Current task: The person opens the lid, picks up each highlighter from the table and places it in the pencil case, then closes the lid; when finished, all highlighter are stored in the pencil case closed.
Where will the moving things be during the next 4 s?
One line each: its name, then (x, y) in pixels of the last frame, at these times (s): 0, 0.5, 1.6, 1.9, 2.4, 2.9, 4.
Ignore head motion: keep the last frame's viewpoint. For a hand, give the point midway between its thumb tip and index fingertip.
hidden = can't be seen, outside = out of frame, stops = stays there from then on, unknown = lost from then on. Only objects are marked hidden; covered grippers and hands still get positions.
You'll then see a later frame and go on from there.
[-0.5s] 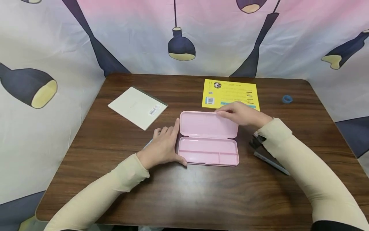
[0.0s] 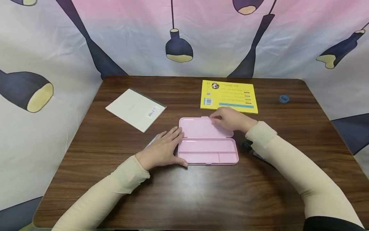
light blue highlighter: (268, 161) (268, 161) (268, 161) (268, 161) (267, 160) (259, 152) (212, 138)
right hand: (207, 121) (227, 136) (261, 158) (260, 158) (258, 158) (251, 151) (206, 141)

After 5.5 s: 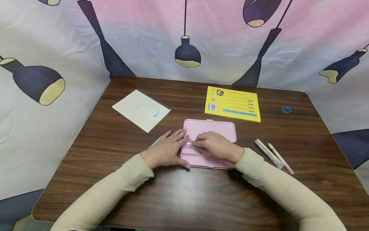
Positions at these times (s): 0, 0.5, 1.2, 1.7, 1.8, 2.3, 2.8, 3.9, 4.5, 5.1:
purple highlighter: (268, 154) (268, 154) (268, 154) (268, 154) (268, 154) (265, 152) (265, 153) (264, 152) (265, 152) (251, 139)
right hand: (190, 148) (190, 148) (220, 146) (265, 155) (268, 156) (269, 159) (267, 159) (266, 159) (265, 157) (250, 143)

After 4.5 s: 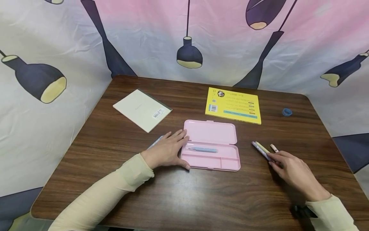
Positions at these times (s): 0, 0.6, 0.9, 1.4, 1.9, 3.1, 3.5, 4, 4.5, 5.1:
purple highlighter: (265, 155) (252, 141) (243, 137) (227, 137) (217, 140) (201, 148) stops
right hand: (265, 160) (250, 145) (241, 141) (226, 142) (217, 144) (199, 151) (199, 152) stops

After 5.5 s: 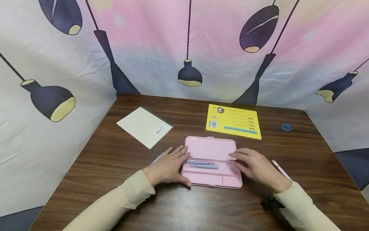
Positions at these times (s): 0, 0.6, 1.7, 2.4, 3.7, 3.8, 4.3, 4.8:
yellow highlighter: (272, 170) (272, 170) (272, 170) (271, 170) (270, 170) (270, 170) (266, 165) (242, 156)
right hand: (228, 162) (263, 167) (270, 171) (269, 172) (267, 172) (267, 172) (261, 167) (238, 158)

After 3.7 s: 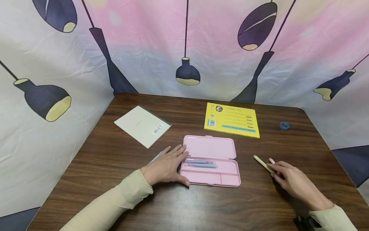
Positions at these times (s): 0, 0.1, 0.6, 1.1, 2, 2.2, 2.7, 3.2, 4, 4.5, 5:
yellow highlighter: (269, 169) (269, 169) (264, 164) (240, 155) (207, 161) (204, 164) (200, 166) stops
right hand: (265, 171) (265, 171) (260, 166) (236, 157) (205, 165) (203, 168) (199, 169) (198, 170) (198, 170) (198, 171) (208, 165)

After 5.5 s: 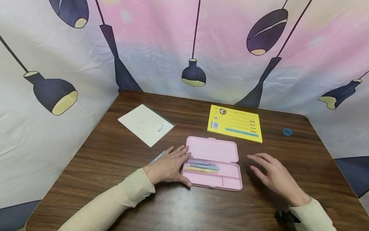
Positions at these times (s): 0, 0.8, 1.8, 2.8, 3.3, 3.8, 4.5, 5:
pink and white highlighter: (283, 180) (283, 180) (283, 180) (282, 179) (279, 171) (262, 160) (228, 151) (212, 155)
right hand: (246, 163) (276, 176) (276, 179) (277, 179) (274, 172) (256, 160) (223, 153) (208, 157)

